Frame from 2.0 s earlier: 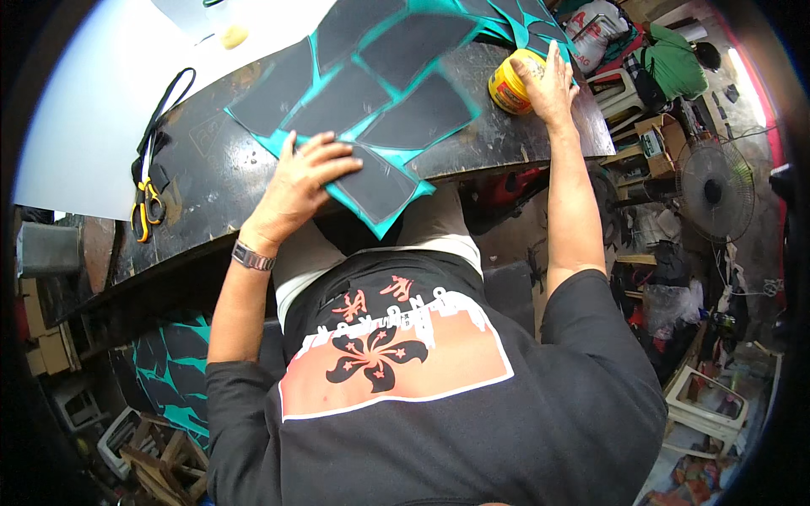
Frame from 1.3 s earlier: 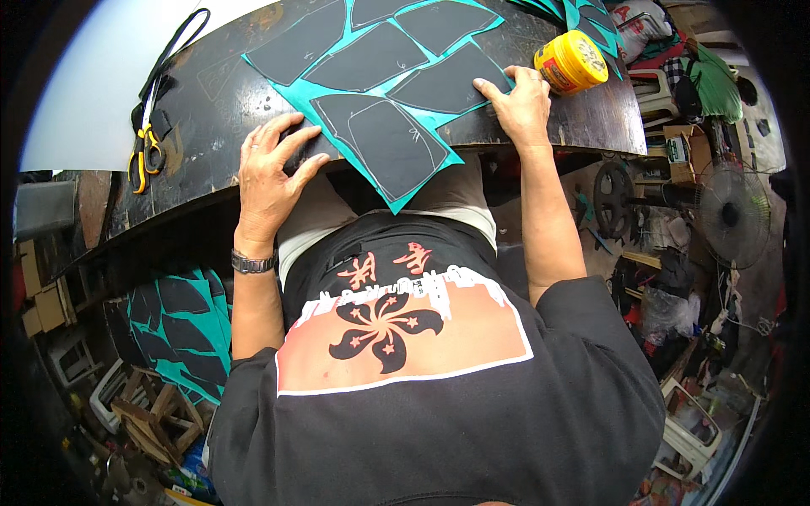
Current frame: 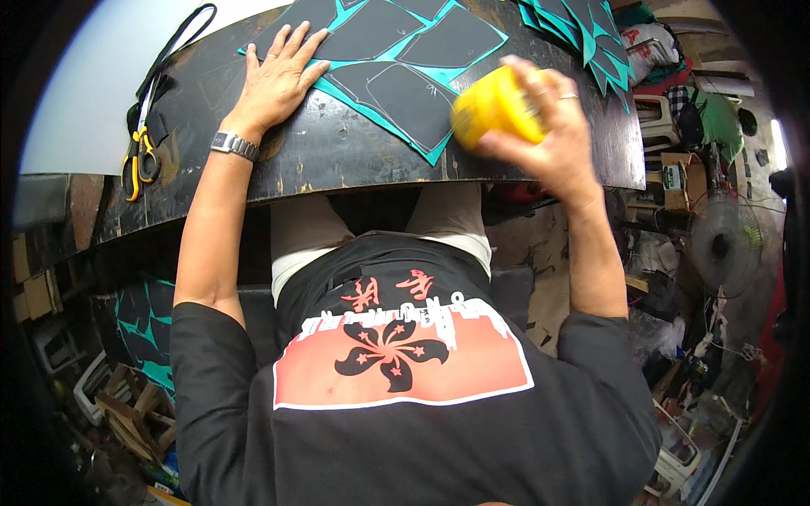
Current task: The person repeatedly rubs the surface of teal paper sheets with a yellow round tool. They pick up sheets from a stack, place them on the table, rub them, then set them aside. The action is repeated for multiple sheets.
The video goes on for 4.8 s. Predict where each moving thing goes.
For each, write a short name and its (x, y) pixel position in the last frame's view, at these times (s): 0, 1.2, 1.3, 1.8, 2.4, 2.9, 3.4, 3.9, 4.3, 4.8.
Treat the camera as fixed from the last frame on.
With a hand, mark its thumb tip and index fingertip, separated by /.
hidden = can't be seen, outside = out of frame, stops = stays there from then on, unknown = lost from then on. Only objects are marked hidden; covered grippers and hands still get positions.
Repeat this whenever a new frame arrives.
yellow round jar: (496, 110) (346, 50) (420, 66) (580, 115) (590, 117) (590, 117) (590, 117) (590, 117) (590, 117) (574, 122)
teal sheet with black patches: (386, 63) (429, 54) (380, 45) (412, 70) (390, 72) (525, 29) outside outside outside outside
notched teal sheet with black patches: (147, 326) (147, 326) (147, 326) (147, 326) (147, 326) (147, 326) (147, 326) (147, 326) (147, 326) (170, 343)
left hand: (322, 68)/(321, 33) (310, 63)/(315, 36) (321, 66)/(317, 36) (426, 194)/(443, 136) (386, 167)/(399, 136) (388, 159)/(395, 137) (322, 156)/(323, 145) (323, 157)/(323, 144) (348, 150)/(343, 137) (202, 294)/(170, 306)
right hand: (493, 145)/(509, 75) (339, 86)/(325, 20) (399, 98)/(408, 26) (569, 97)/(625, 72) (497, 143)/(533, 115) (556, 89)/(561, 69) (621, 23)/(631, 30) outside (568, 7)/(568, 1) (585, 95)/(597, 74)

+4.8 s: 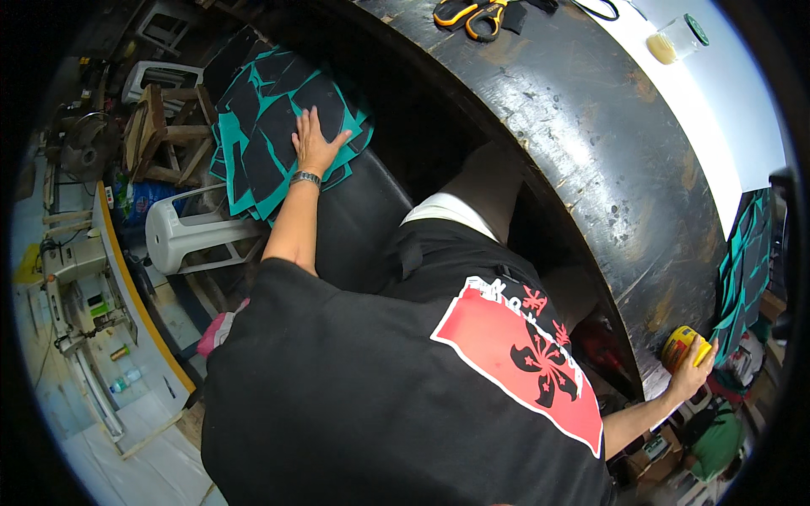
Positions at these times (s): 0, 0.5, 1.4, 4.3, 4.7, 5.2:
yellow round jar: (683, 349) (686, 350) (688, 348) (731, 316) stops
notched teal sheet with black patches: (285, 126) (282, 130) (266, 89) (706, 292) stops
left hand: (351, 131)/(315, 106) (349, 129)/(323, 106) (240, 99)/(233, 85) unknown

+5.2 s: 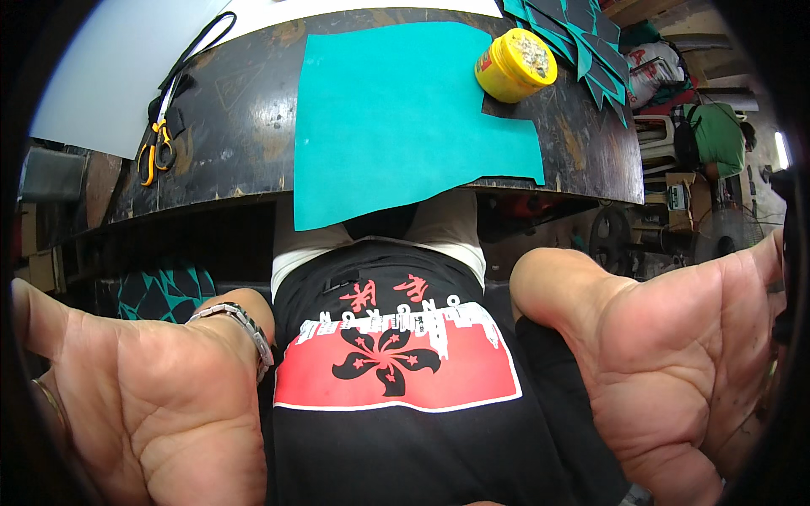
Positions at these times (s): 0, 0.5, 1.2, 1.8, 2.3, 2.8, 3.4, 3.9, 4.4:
yellow round jar: (515, 66) (515, 66) (296, 38) (431, 23) (330, 22) (414, 12) (485, 17) (318, 54) (315, 62)
notched teal sheet with black patches: (395, 116) (395, 116) (404, 94) (383, 103) (377, 115) (387, 111) (399, 105) (416, 106) (414, 107)

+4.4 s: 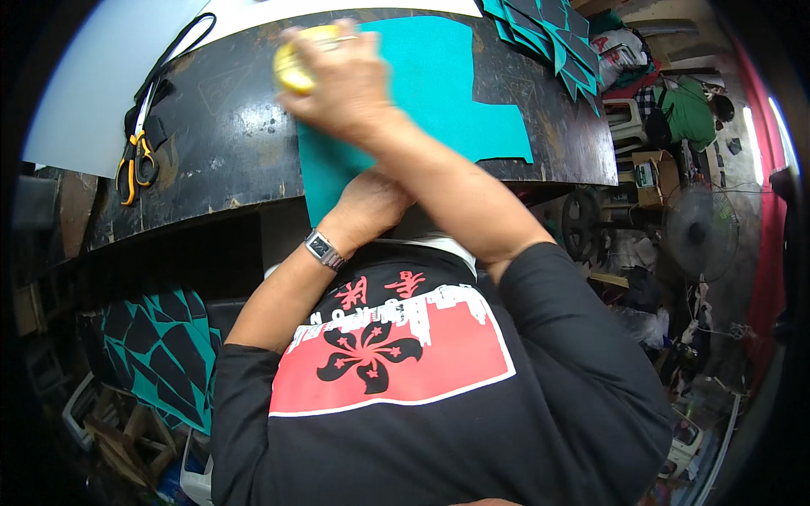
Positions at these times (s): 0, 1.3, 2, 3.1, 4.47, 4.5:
yellow round jar: (306, 63) (458, 129) (284, 64) (538, 100) (454, 35) (461, 33)
notched teal sheet with black patches: (405, 108) (375, 104) (388, 83) hidden (385, 85) (386, 85)
left hand: (412, 188)/(435, 163) (319, 11)/(309, 10) (298, 60)/(310, 31) unknown
right hand: (297, 96)/(301, 33) (438, 147)/(459, 89) (276, 100)/(274, 38) (515, 87)/(550, 61) (445, 29)/(449, 23) (445, 22)/(451, 15)

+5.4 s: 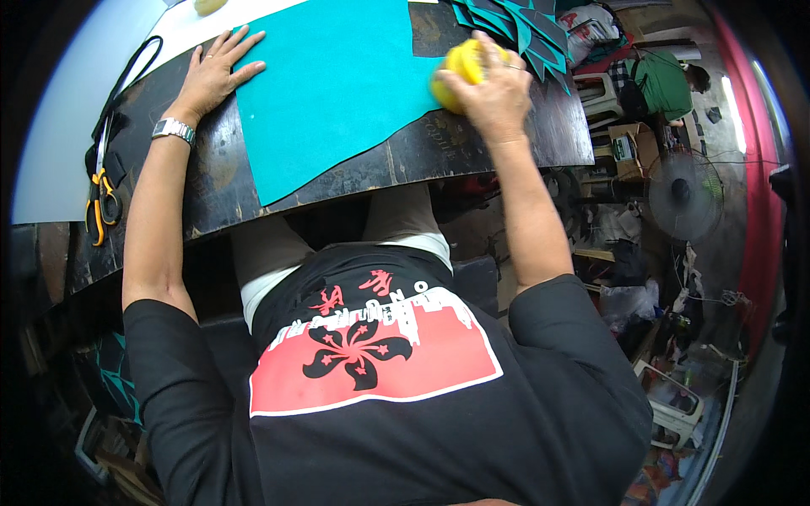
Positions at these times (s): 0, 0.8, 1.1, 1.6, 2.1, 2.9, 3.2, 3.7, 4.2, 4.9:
yellow round jar: (464, 76) (383, 16) outside outside (252, 22) (529, 95) stops
notched teal sheet with black patches: (335, 89) (321, 76) (316, 76) (294, 84) (314, 80) (347, 102) (377, 114) (344, 40) (333, 77) outside
left hand: (260, 69)/(260, 37) (316, 152)/(319, 107) (330, 184)/(338, 145) (339, 204)/(339, 151) (342, 209)/(344, 150) (286, 124)/(255, 87) (302, 95)/(289, 86) (243, 103)/(251, 78) (225, 121)/(226, 91) (317, 181)/(318, 163)
right hand: (434, 79)/(469, 35) (356, 18)/outside outside (272, 7)/outside (235, 43)/outside (510, 80)/(550, 61) (488, 98)/(538, 66) (379, 213)/(369, 204) (418, 121)/(422, 69) outside

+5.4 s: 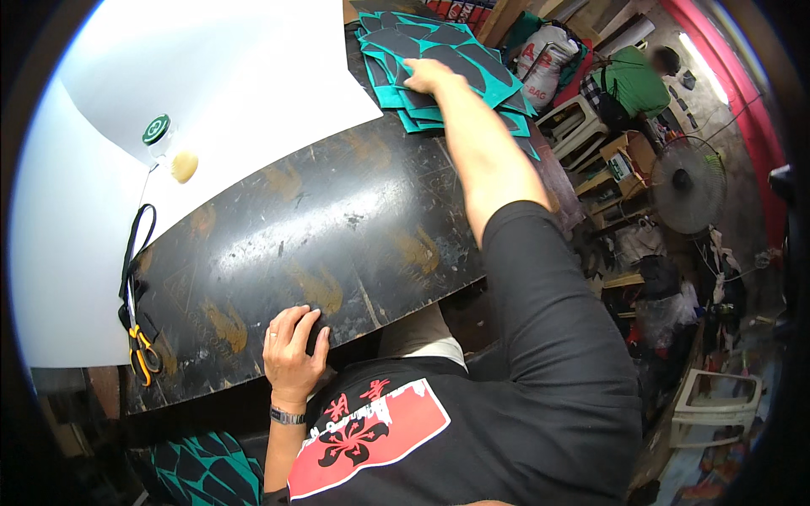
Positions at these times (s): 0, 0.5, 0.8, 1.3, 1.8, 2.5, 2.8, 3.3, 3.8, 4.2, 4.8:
yellow round jar: (495, 191) (495, 191) (495, 191) (495, 191) (495, 191) (495, 191) (495, 191) (495, 191) (499, 185) (474, 219) (385, 170)
long teal sheet with black patches: (205, 472) (205, 472) (205, 472) (205, 472) (211, 492) (206, 498) outside (265, 309) (331, 274) (323, 259) (321, 260)
left hand: (322, 331)/(314, 315) (324, 330)/(316, 313) (324, 329)/(316, 313) (339, 325)/(325, 310) (223, 442)/(205, 457) (212, 494)/(205, 492) outside (142, 301)/(144, 276) (338, 309)/(315, 264) (337, 287)/(317, 243) (333, 281)/(310, 239)
right hand: (408, 81)/(404, 60) (454, 105)/(447, 84) (422, 88)/(435, 77) (412, 79)/(429, 60) (446, 172)/(432, 143) (338, 272)/(315, 247) (289, 357)/(250, 295) (383, 227)/(384, 221) (490, 186)/(523, 148) (462, 228)/(472, 175) (369, 191)/(361, 155)

